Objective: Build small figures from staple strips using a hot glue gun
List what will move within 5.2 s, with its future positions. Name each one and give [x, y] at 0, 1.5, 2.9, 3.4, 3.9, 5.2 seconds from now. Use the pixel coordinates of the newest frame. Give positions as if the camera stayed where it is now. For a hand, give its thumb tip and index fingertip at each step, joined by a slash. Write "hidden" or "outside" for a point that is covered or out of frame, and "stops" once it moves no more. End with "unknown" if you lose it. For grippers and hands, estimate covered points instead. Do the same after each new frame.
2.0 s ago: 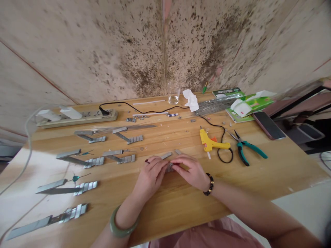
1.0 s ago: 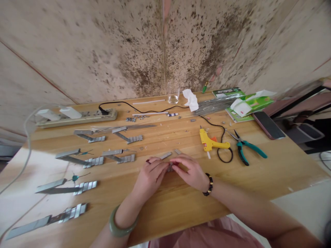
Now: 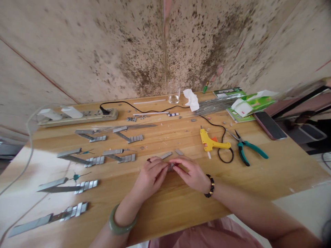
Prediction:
right hand: [174, 167]/[168, 162] [174, 168]/[170, 159] [177, 166]/[174, 155] [176, 169]/[170, 161] [175, 170]/[170, 162] [175, 170]/[170, 164]

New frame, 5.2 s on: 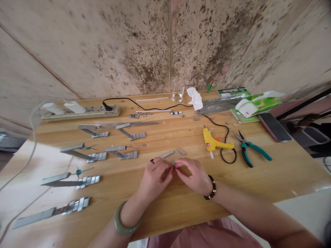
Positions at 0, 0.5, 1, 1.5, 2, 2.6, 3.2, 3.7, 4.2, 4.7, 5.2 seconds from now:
tiny staple piece: hidden [176, 167] [176, 163] [175, 163] [175, 164] [175, 165] [175, 163] [175, 164] [175, 165] [179, 155] [179, 158]
left hand: [171, 168]/[173, 170] [163, 161]/[165, 161] [170, 168]/[175, 164] [170, 168]/[176, 169] [166, 163]/[171, 161] [172, 167]/[175, 168] [168, 166]/[172, 167] [170, 167]/[175, 165] [171, 167]/[176, 167] [158, 156]/[162, 157] [166, 160]/[171, 156]
right hand: [178, 168]/[173, 162] [180, 169]/[176, 166] [179, 167]/[177, 163] [178, 168]/[174, 164] [178, 167]/[176, 160] [178, 168]/[174, 163] [178, 167]/[176, 159] [179, 166]/[177, 158] [178, 167]/[175, 159] [183, 158]/[182, 151] [181, 159]/[175, 156]

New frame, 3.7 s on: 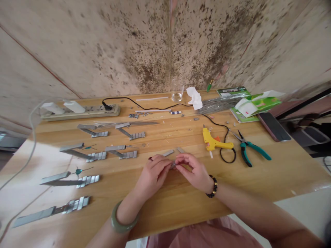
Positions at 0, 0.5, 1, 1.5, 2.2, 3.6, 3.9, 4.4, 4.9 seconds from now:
yellow hot glue gun: [212, 142] [212, 142] [212, 142] [212, 142] [212, 142] [212, 142] [210, 141] [210, 138] [198, 145]
long staple strip: [168, 153] [168, 153] [168, 153] [168, 153] [167, 153] [165, 155] [164, 153] [162, 151] [159, 150]
tiny staple piece: [174, 163] [174, 164] [179, 155] [178, 157] stops
left hand: [169, 166]/[174, 165] [170, 167]/[175, 167] [157, 156]/[161, 156] [166, 160]/[170, 156] [162, 157]/[165, 152] [163, 156]/[165, 154] [162, 155]/[165, 150] [161, 154]/[165, 150] [159, 153]/[161, 149]
right hand: [178, 166]/[176, 158] [177, 167]/[174, 159] [182, 158]/[181, 150] [180, 159]/[174, 156] [180, 159]/[176, 156] [199, 150]/[193, 142] [220, 147]/[214, 136] [220, 143]/[214, 134] [195, 152]/[195, 151]

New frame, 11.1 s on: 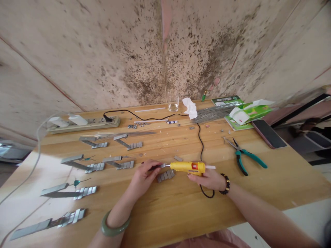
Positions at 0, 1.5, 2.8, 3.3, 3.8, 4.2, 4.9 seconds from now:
yellow hot glue gun: [189, 167] [189, 168] [189, 165] [189, 167] [189, 167] [190, 163] [202, 152]
right hand: [188, 176]/[192, 179] [188, 176]/[192, 179] [188, 174]/[191, 177] [188, 176]/[192, 178] [189, 176]/[191, 178] [189, 170]/[190, 171] [212, 156]/[205, 147]

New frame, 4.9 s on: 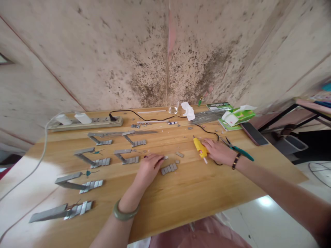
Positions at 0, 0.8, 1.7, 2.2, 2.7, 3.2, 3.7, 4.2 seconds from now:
tiny staple piece: [177, 161] [171, 158] stops
right hand: [209, 152]/[202, 144] [173, 158]/[174, 160] [171, 160]/[171, 161] stops

